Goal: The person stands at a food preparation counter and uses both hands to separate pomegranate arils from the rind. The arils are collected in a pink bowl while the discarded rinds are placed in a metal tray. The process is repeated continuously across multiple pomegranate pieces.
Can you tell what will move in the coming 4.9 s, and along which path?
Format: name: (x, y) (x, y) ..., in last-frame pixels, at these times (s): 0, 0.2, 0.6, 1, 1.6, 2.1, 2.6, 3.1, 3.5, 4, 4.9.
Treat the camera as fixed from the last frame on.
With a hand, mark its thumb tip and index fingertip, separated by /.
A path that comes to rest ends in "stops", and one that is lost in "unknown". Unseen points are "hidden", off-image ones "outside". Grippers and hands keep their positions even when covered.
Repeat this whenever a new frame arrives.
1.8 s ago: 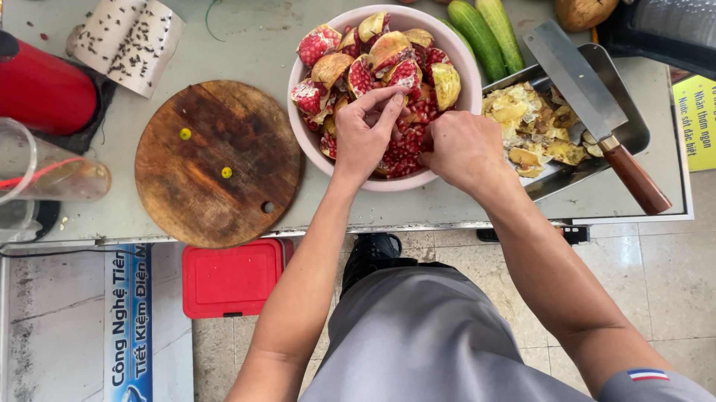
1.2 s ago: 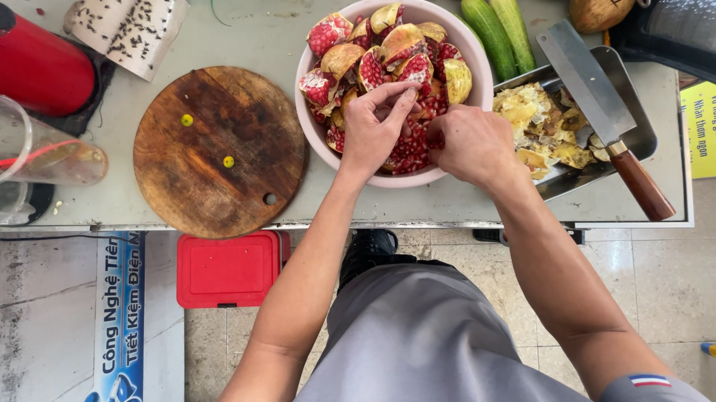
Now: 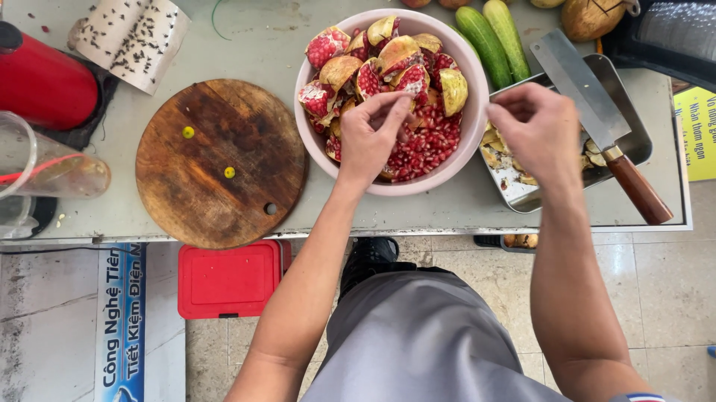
pomegranate wedge with yellow rind: (452, 90) (452, 90) (451, 91) (455, 97) (416, 106) (427, 104) (428, 112) (412, 101) (410, 104) (409, 105) (422, 101)
left hand: (406, 104)/(411, 98) (400, 98)/(407, 92) (400, 100)/(407, 96) (408, 103)/(411, 91) (430, 124)/(423, 98) (435, 135)/(430, 97) (412, 113)/(411, 90) (398, 112)/(401, 92) (409, 119)/(407, 93) (404, 116)/(404, 95) (414, 116)/(414, 91)
right hand: (493, 110)/(496, 101) (524, 118)/(521, 105) (442, 122)/(449, 65) (470, 89)/(463, 70) (439, 105)/(435, 90) (460, 92)/(446, 86) (455, 90)/(436, 90) (447, 82)/(430, 77) (425, 108)/(440, 91) (436, 105)/(437, 90) (437, 106)/(440, 88)

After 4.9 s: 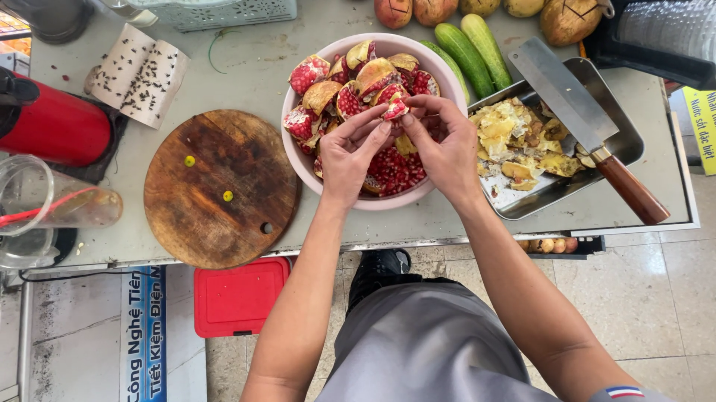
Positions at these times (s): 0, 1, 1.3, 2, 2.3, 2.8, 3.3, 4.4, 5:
right hand: (407, 118)/(408, 101) (405, 123)/(400, 110) (416, 117)/(404, 105) (405, 125)/(402, 113) (397, 124)/(402, 114) (401, 121)/(401, 111) (403, 126)/(400, 111) (410, 116)/(406, 117) (397, 128)/(403, 124)

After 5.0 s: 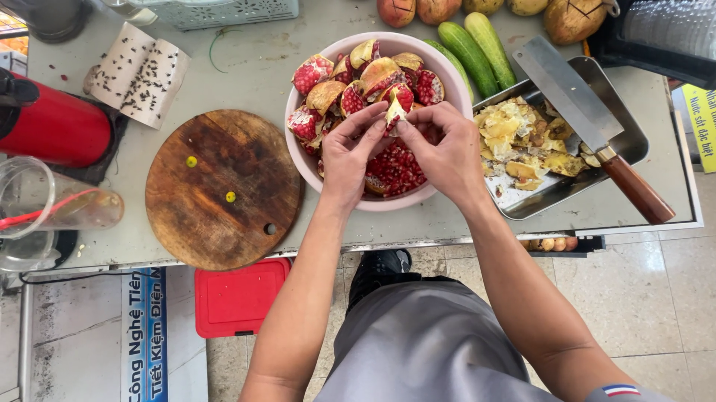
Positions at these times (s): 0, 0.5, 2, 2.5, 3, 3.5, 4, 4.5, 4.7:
pomegranate wedge with yellow rind: (395, 113) (402, 116) (392, 124) (395, 126) (393, 125) (392, 125) (399, 127) stops
left hand: (381, 124)/(383, 104) (386, 124)/(390, 111) (381, 121)/(382, 114) (382, 122)/(385, 113) (379, 120)/(385, 115) (378, 117)/(383, 110) (397, 135)/(396, 117) (385, 123)/(391, 112) (394, 132)/(395, 115)
right hand: (400, 126)/(406, 122) (415, 127)/(420, 123) (404, 146)/(409, 131) (407, 140)/(409, 133) (393, 146)/(400, 132) (403, 163)/(402, 150) (406, 135)/(410, 112) (409, 134)/(407, 116) (413, 126)/(410, 120)

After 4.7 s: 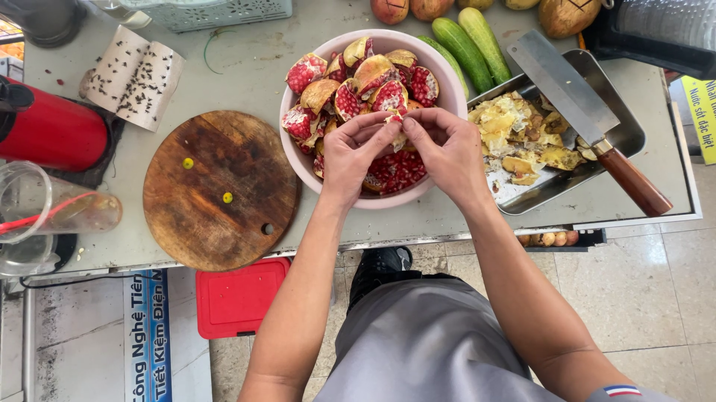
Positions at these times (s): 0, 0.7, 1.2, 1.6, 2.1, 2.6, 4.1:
left hand: (389, 130)/(391, 112) (386, 133)/(384, 112) (385, 133)/(382, 109) (383, 131)/(380, 113) (383, 132)/(384, 117) (383, 133)/(382, 120) (379, 128)/(378, 120)
right hand: (408, 124)/(406, 117) (401, 130)/(404, 120) (400, 119)/(398, 111) (409, 113)/(396, 107) (406, 116)/(398, 108) (408, 111)/(396, 119) (402, 122)/(399, 113)

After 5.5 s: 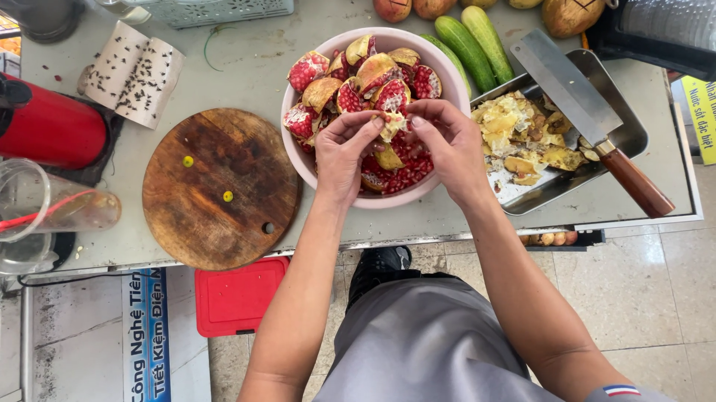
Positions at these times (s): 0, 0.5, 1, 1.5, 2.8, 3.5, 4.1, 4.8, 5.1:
pomegranate wedge with yellow rind: (392, 124) (391, 128) (417, 99) (427, 91) (380, 105) (381, 103) (380, 103) (381, 106) (385, 110)
left hand: (376, 123)/(376, 114) (374, 124)/(373, 109) (396, 133)/(390, 115) (383, 128)/(383, 113) (379, 118)/(384, 114) stops
right hand: (419, 122)/(410, 110) (394, 144)/(395, 120) (416, 114)/(419, 125) (421, 106)/(421, 115) (399, 127)/(404, 115) (402, 125)/(401, 115) (405, 124)/(404, 115) (402, 121)/(404, 118) (398, 128)/(399, 120)

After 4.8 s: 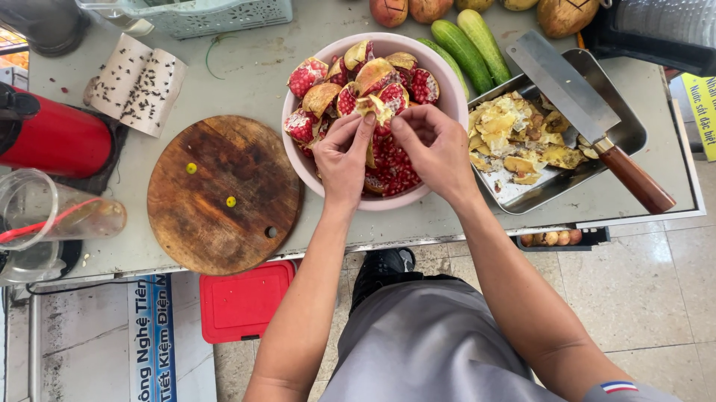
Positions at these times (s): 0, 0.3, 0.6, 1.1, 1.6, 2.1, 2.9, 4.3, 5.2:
pomegranate wedge with yellow rind: (375, 109) (378, 114) (371, 109) (363, 110) (359, 108) (363, 109) (360, 108) (361, 131) (379, 134)
left hand: (372, 119)/(371, 114) (375, 123)/(376, 116) (367, 119)/(370, 116) (358, 118)/(366, 116) (356, 117)/(366, 118) (364, 119)/(369, 122) (363, 119)/(368, 118) (380, 126)/(376, 119) (384, 138)/(382, 121)
right hand: (396, 124)/(398, 121) (392, 131)/(393, 123) (400, 132)/(394, 122) (390, 134)/(388, 126) (386, 135)/(387, 128) (385, 134)/(389, 128) (394, 133)/(392, 126) (390, 132)/(395, 119) (395, 124)/(396, 118)

